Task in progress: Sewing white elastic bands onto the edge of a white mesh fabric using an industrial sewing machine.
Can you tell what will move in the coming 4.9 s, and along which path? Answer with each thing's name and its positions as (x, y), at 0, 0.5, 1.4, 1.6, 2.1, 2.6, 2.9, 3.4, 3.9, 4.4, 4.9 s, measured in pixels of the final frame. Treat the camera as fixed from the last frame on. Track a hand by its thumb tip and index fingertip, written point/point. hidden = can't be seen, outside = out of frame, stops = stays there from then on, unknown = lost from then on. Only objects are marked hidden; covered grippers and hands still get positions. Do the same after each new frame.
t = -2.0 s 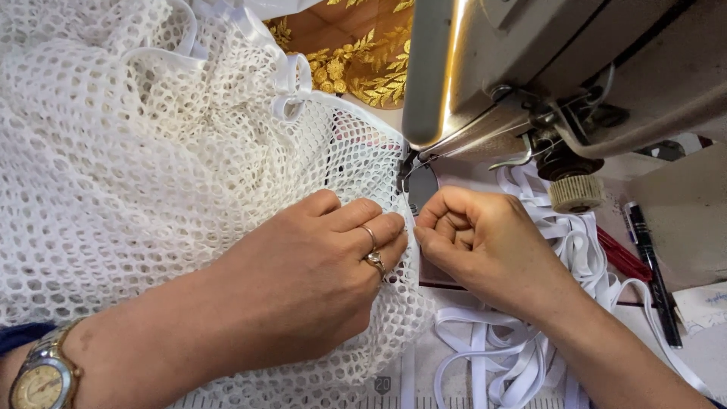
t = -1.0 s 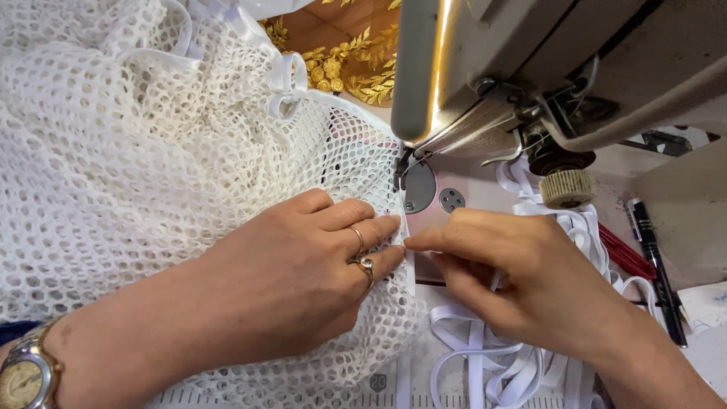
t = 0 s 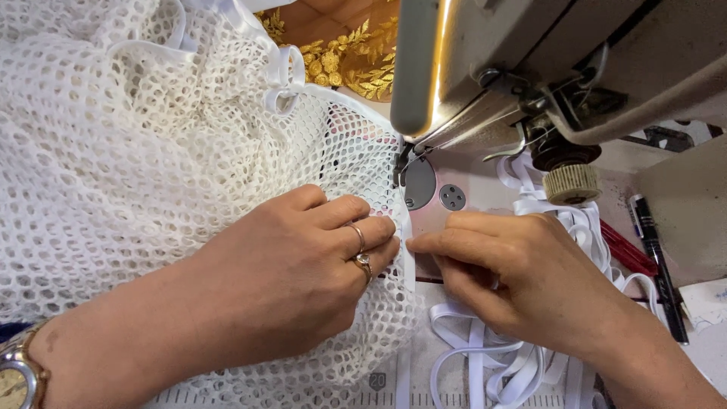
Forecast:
white elastic band: (409, 256) (408, 255) (403, 252) (402, 253) (400, 219) (402, 241) stops
left hand: (350, 271)/(375, 252) (350, 276)/(375, 253) (364, 266)/(376, 251) (369, 261)/(367, 257) (372, 267)/(393, 232) (370, 269)/(385, 243) (374, 272)/(392, 242) (370, 273)/(393, 239) (370, 272)/(396, 234) (374, 268)/(390, 229) (373, 259)/(393, 214)
right hand: (447, 262)/(410, 251) (445, 260)/(410, 248) (439, 262)/(399, 241) (439, 263)/(395, 236) (434, 267)/(405, 247) (437, 230)/(401, 202) (437, 230)/(401, 202) (432, 226)/(403, 200) (432, 228)/(403, 202) (428, 229)/(403, 200) (430, 227)/(403, 194)

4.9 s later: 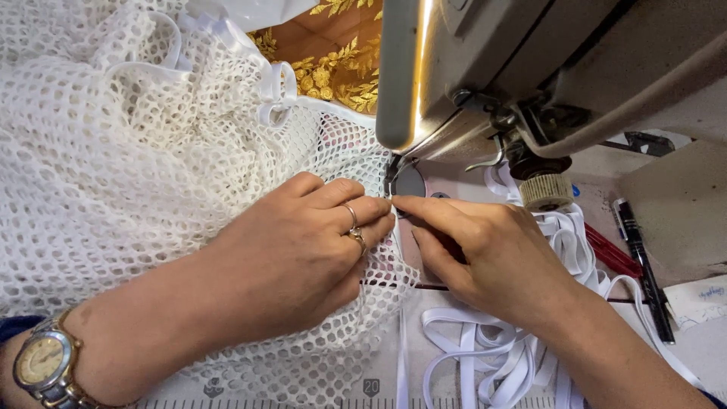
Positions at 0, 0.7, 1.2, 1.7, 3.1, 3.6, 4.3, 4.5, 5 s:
white elastic band: (398, 248) (392, 224) (412, 268) (403, 268) (401, 263) stops
left hand: (365, 265)/(384, 222) (381, 302)/(370, 269) (377, 394)/(363, 280) (384, 322)/(365, 269) (360, 277)/(381, 254) (365, 276)/(382, 261) (371, 299)/(391, 249) (365, 301)/(394, 248) (364, 295)/(390, 250)
right hand: (419, 233)/(392, 202) (433, 260)/(389, 247) (450, 278)/(414, 273) (439, 286)/(403, 278) (437, 253)/(398, 238) (439, 256)/(398, 244) (430, 271)/(409, 266) (431, 268)/(411, 266) (423, 229)/(393, 209)

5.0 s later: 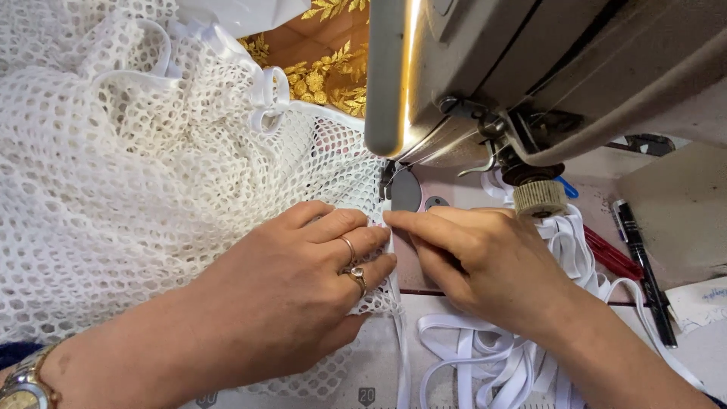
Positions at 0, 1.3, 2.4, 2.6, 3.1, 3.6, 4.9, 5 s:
white mesh fabric: (177, 183) (173, 188) (170, 190) (172, 188) (172, 198) (177, 194) stops
white elastic band: (393, 273) (392, 272) (414, 277) (406, 283) (407, 323) (400, 289) (400, 284) (400, 283)
left hand: (360, 306)/(385, 261) (358, 287)/(387, 235) (368, 297)/(385, 237) (350, 401)/(361, 302) (381, 401)/(347, 388) (364, 306)/(368, 265) (347, 312)/(368, 268) (347, 311)/(380, 261)
right hand: (420, 239)/(389, 218) (420, 245)/(394, 220) (452, 297)/(416, 291) (450, 304)/(403, 305) (445, 307)/(414, 312) (438, 305)/(398, 307) (432, 307)/(398, 301) (432, 307)/(397, 301)

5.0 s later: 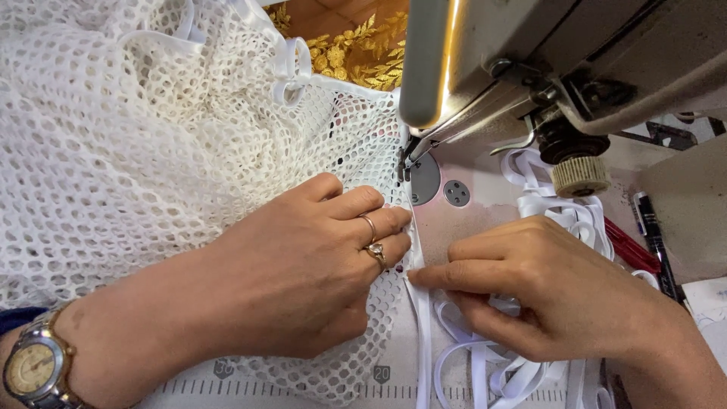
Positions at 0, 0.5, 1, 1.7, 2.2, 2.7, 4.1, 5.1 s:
white elastic band: (417, 267) (416, 269) (413, 262) (413, 263) (409, 263) (407, 262) (406, 250) (427, 259)
left hand: (362, 293)/(396, 244) (364, 295)/(395, 251) (361, 296)/(392, 249) (361, 299)/(397, 248) (362, 288)/(386, 254) (370, 289)/(411, 241) (368, 277)/(398, 230) (373, 259)/(409, 207)
right hand: (450, 292)/(414, 285) (450, 294)/(413, 290) (461, 257)/(417, 244) (459, 255)/(420, 244) (447, 262)/(404, 243) (442, 269)/(414, 264) (432, 224)/(407, 196) (459, 274)/(411, 267)

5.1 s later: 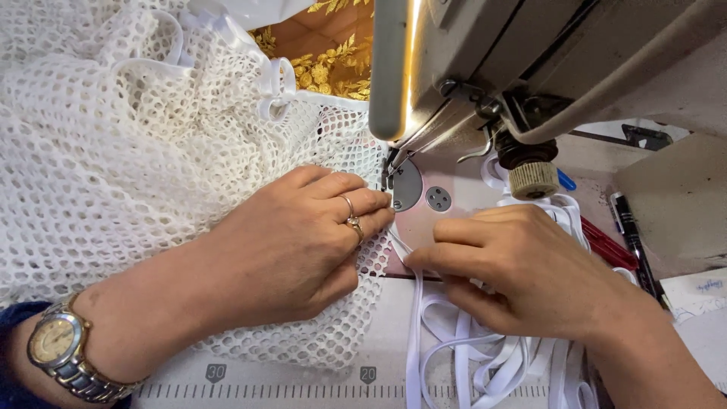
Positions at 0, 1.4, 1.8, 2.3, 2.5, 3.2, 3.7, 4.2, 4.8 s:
white elastic band: (411, 261) (401, 270) (406, 296) (404, 293) (401, 285) (400, 281) stops
left hand: (361, 263)/(394, 213) (353, 322)/(348, 283) (375, 265)/(364, 273) (382, 329)/(368, 292) (395, 306)/(360, 269) (350, 286)/(363, 251) (345, 276)/(369, 251) (345, 279)/(377, 244) (351, 281)/(377, 259)
right hand: (441, 274)/(396, 269) (437, 289)/(393, 280) (439, 293)/(410, 293) (433, 295)/(405, 292) (428, 296)/(394, 287) stops

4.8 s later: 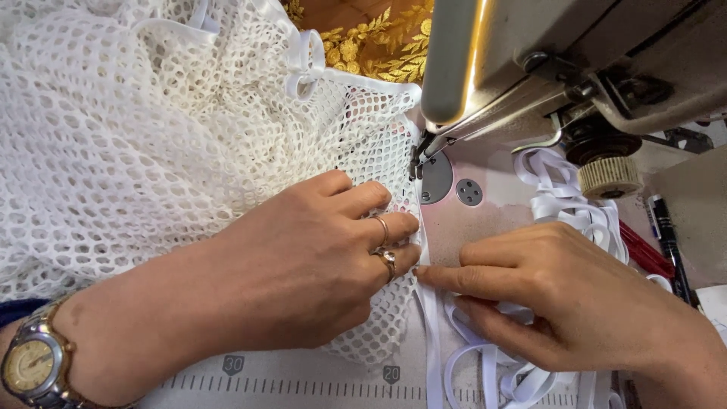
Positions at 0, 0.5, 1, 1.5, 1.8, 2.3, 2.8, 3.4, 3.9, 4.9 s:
white mesh fabric: (207, 159) (208, 157) (207, 158) (200, 151) (203, 149) (206, 150) (208, 149) (205, 151) (199, 151) (155, 167)
white elastic band: (425, 276) (425, 269) (421, 267) (415, 260) (417, 256) (416, 252) (418, 253) (420, 252) (432, 270) (447, 300)
left hand: (374, 276)/(400, 254) (379, 269)/(399, 254) (397, 265)/(388, 253) (376, 270)/(399, 238) (378, 269)/(396, 244) (373, 269)/(393, 241) (377, 271)/(403, 226) (384, 251)/(406, 210) (390, 325)/(353, 293) (409, 376)/(351, 357)
right hand: (458, 302)/(417, 283) (478, 259)/(434, 246) (461, 265)/(417, 244) (454, 275)/(421, 261) (448, 232)/(413, 205) (446, 225)/(414, 198) (444, 223)/(416, 192) (446, 226)/(422, 192) (468, 285)/(429, 279) (487, 301)/(468, 317)

